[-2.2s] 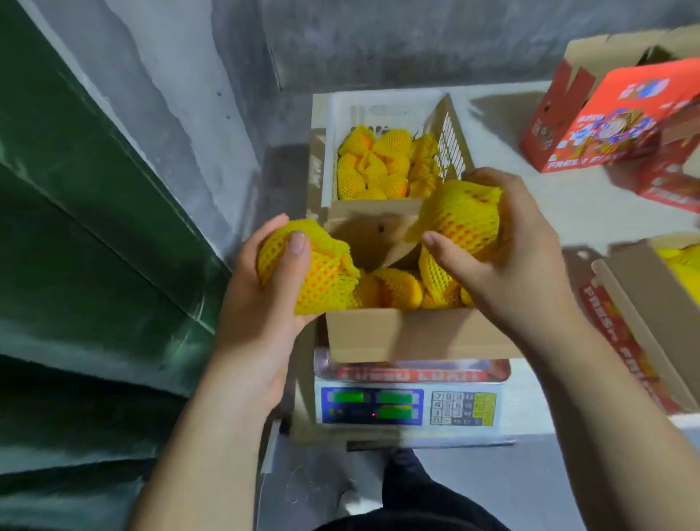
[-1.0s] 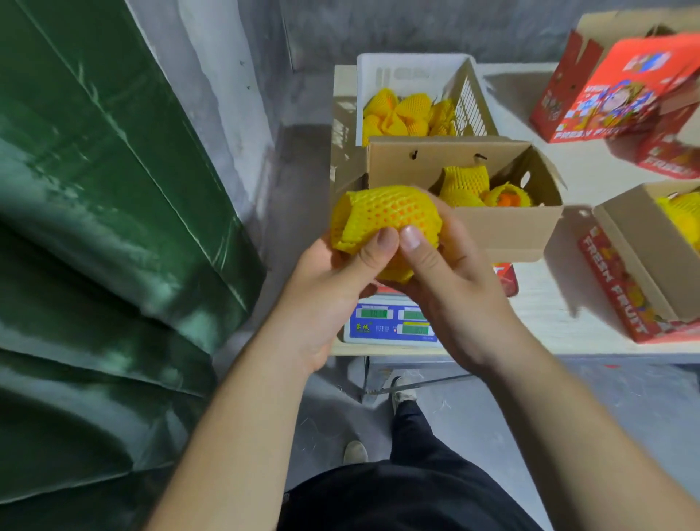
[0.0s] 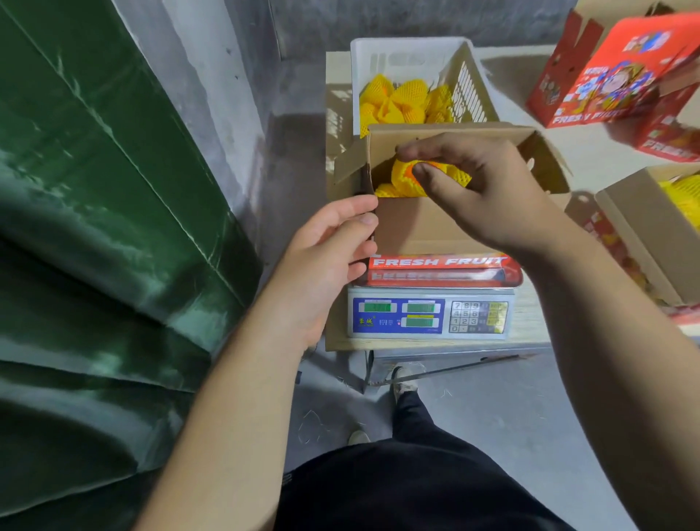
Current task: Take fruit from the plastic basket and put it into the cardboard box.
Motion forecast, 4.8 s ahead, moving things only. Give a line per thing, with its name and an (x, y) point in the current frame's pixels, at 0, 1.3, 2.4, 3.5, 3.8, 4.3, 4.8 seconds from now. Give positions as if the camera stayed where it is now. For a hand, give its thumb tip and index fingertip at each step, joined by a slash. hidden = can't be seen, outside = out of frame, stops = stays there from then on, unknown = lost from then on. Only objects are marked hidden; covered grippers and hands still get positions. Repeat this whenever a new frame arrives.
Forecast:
fruit in yellow foam net: hidden (427, 77) (400, 87) (343, 166) (382, 170) (401, 169) (451, 145)
fruit in yellow foam net: hidden (444, 67) (430, 80) (500, 162) (511, 155) stops
left hand: (373, 213)/(385, 198) (425, 70)/(429, 67) (421, 91)/(390, 77) (354, 162)/(342, 173) (397, 174)/(379, 182) (411, 200)/(390, 179) (407, 215)/(387, 176)
right hand: (422, 167)/(407, 153) (448, 106)/(441, 100) (420, 82)/(423, 83) (488, 163)/(498, 127) (410, 214)/(393, 143) (406, 186)/(409, 148) (437, 151)/(454, 118)

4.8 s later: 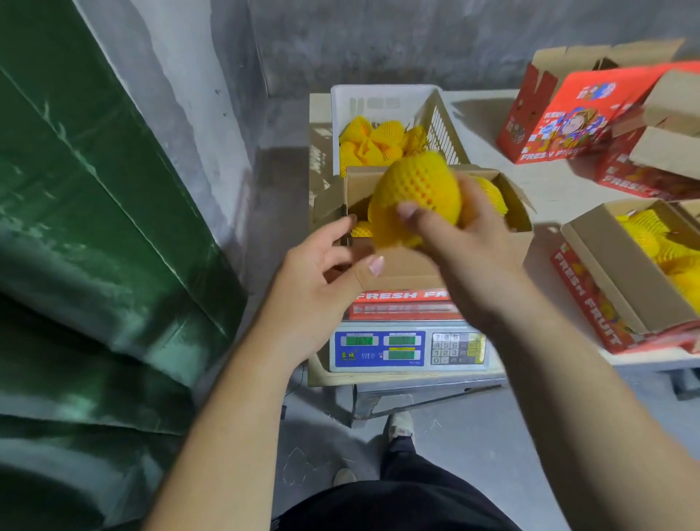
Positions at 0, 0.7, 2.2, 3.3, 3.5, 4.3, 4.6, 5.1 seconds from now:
fruit in yellow foam net: (416, 199) (436, 207) (434, 196) (472, 118) (427, 128) (424, 169) hidden hidden
fruit in yellow foam net: hidden hidden hidden hidden hidden (368, 193) (375, 146) (396, 144)
fruit in yellow foam net: hidden hidden hidden hidden hidden (392, 173) (389, 116) (455, 92)
left hand: (378, 261)/(360, 222) (348, 260)/(348, 236) (337, 258)/(339, 238) (437, 144)/(427, 125) (393, 131)/(394, 127) (374, 194)/(377, 176) (393, 153)/(373, 145) (429, 128)/(397, 130)
right hand: (402, 206)/(419, 174) (431, 225)/(427, 195) (429, 219)/(432, 178) (462, 100)/(464, 96) (423, 144)/(425, 117) (388, 185)/(385, 163) (384, 128)/(385, 114) (443, 110)/(457, 77)

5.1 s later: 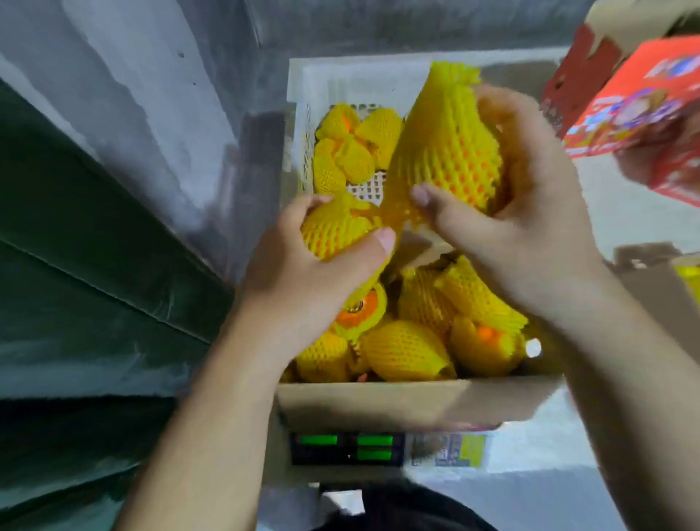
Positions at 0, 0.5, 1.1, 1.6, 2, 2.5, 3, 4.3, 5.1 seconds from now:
fruit in yellow foam net: (341, 235) (187, 494) outside outside (318, 453) (307, 327) (321, 373) (349, 319) (398, 187)
fruit in yellow foam net: (446, 148) (408, 271) stops
left hand: (390, 229)/(348, 201) outside/(209, 378) outside/(202, 496) outside/(268, 442) outside/(331, 431) (346, 363)/(277, 283) (287, 363)/(281, 316) (277, 407)/(293, 372) (361, 199)/(362, 190)
right hand: (419, 189)/(450, 118) (292, 498)/(316, 362) outside outside/(264, 515) (299, 523)/(336, 389) (387, 403)/(371, 321) (374, 378)/(356, 326) (298, 354)/(322, 307) (387, 195)/(386, 171)

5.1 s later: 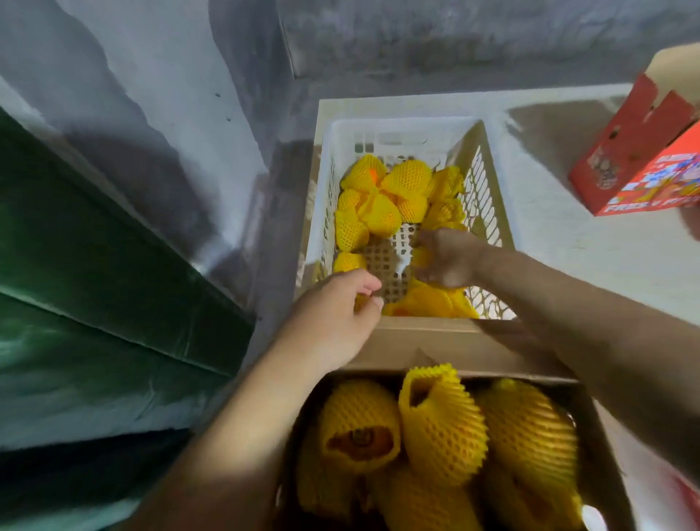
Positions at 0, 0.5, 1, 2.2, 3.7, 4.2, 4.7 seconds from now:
fruit in yellow foam net: (527, 432) (527, 432) (527, 432) (527, 434) (570, 358) (523, 275) (522, 295)
fruit in yellow foam net: (427, 254) (407, 250) stops
fruit in yellow foam net: (350, 265) (350, 265) (354, 244) (278, 462) (514, 483) (505, 458) (575, 447)
left hand: (381, 296)/(384, 280) (372, 284)/(369, 266) (382, 288)/(356, 238) (331, 469)/(280, 410) outside/(542, 426) (575, 496)/(549, 405) outside/(643, 416)
right hand: (413, 271)/(413, 239) (367, 287)/(340, 249) (350, 265)/(357, 241) (556, 500)/(520, 395) (576, 349)/(575, 280) (514, 272)/(514, 224) (515, 290)/(510, 254)

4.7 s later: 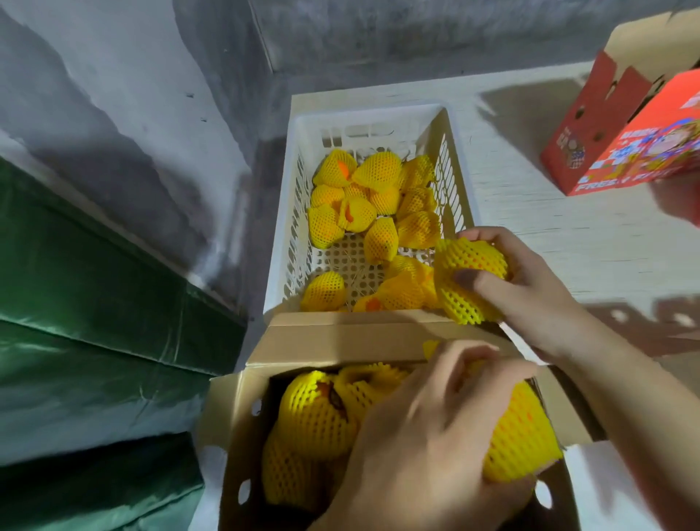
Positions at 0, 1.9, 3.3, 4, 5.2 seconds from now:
fruit in yellow foam net: (471, 279) (438, 202) outside outside (394, 247)
fruit in yellow foam net: (509, 422) hidden hidden outside outside
left hand: (565, 502)/(561, 387) (421, 230)/(410, 206) outside outside (254, 436)/(251, 381)
right hand: (461, 275)/(459, 240) (420, 218)/(448, 168) outside outside (510, 437)/(521, 359)

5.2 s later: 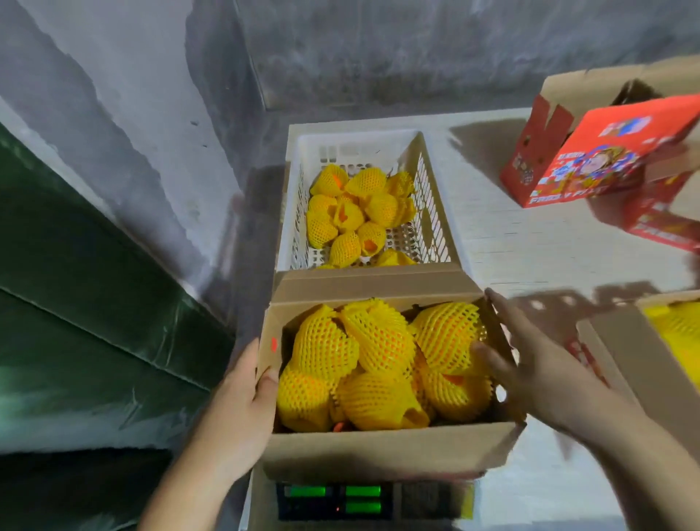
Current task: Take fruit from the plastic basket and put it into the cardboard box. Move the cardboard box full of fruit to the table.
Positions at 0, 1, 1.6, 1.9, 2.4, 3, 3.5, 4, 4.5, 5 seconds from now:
open cardboard fruit box with red print: (385, 372) (623, 425) outside outside outside stops
small cardboard fruit box with red handle: (665, 199) (665, 199) (665, 199) (665, 199) (665, 199) (665, 199) outside (680, 203) (573, 260) (566, 278)
left hand: (273, 361)/(268, 323) (479, 337)/(499, 278) outside outside outside outside outside outside (616, 234)/(594, 216) (607, 247)/(588, 207)
right hand: (471, 342)/(477, 287) outside outside outside outside outside outside outside (678, 237)/(666, 239) outside

